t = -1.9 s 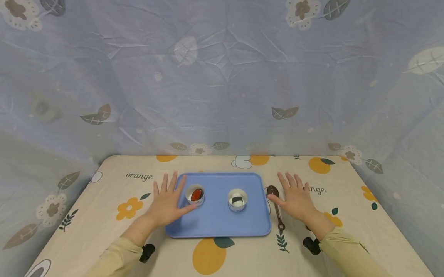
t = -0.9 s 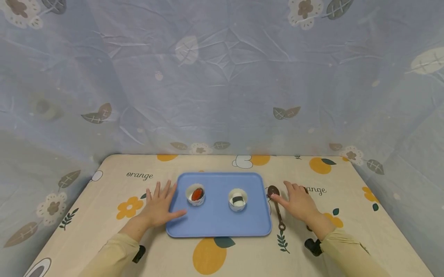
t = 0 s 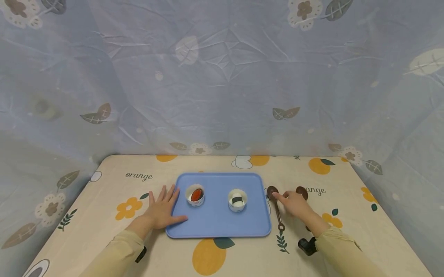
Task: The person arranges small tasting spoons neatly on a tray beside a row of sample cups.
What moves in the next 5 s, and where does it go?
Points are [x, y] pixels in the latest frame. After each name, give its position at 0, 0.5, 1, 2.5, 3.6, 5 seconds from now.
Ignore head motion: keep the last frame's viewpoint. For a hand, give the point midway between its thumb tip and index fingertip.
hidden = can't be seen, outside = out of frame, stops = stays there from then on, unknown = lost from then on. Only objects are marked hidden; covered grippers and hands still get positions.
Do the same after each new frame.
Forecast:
brown plastic spoon: [277, 207] [277, 208] [276, 208] [274, 196] [259, 190] [234, 188]
right hand: [269, 195] [267, 203] [266, 206] [263, 193] [249, 187] [226, 186]

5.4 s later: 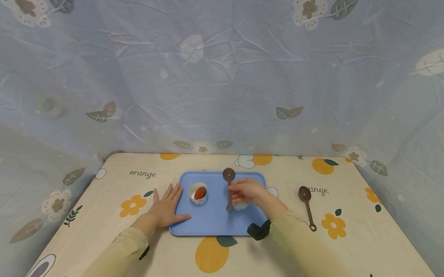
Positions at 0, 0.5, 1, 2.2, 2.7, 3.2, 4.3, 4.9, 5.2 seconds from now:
brown plastic spoon: [230, 189] [222, 192] [217, 198] [213, 206] stops
right hand: [222, 187] [214, 190] [210, 194] [206, 201] [206, 203] [208, 192] [223, 186] [245, 184] [253, 186]

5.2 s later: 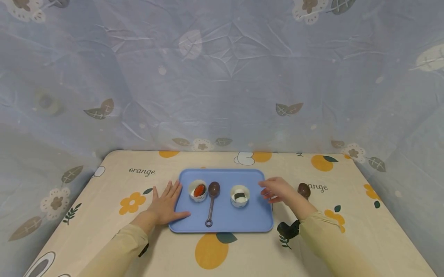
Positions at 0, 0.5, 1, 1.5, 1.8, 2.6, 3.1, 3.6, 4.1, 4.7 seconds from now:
brown plastic spoon: [307, 204] [307, 204] [307, 204] [307, 204] [308, 204] [304, 204] [299, 201] [295, 198] [290, 196] [283, 195]
right hand: [252, 184] [271, 188] [290, 192] [298, 196] [298, 200] [293, 201] [288, 197] [284, 195] [279, 192] [271, 191]

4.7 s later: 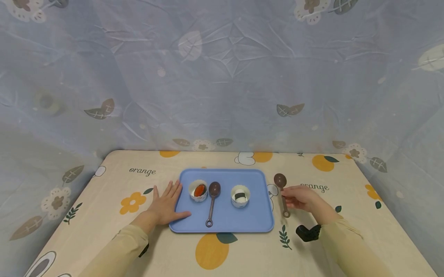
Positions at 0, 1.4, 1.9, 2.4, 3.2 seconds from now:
brown plastic spoon: [283, 195] [265, 195] [260, 198] [257, 200] [254, 205]
right hand: [272, 191] [254, 191] [250, 194] [248, 196] [245, 200]

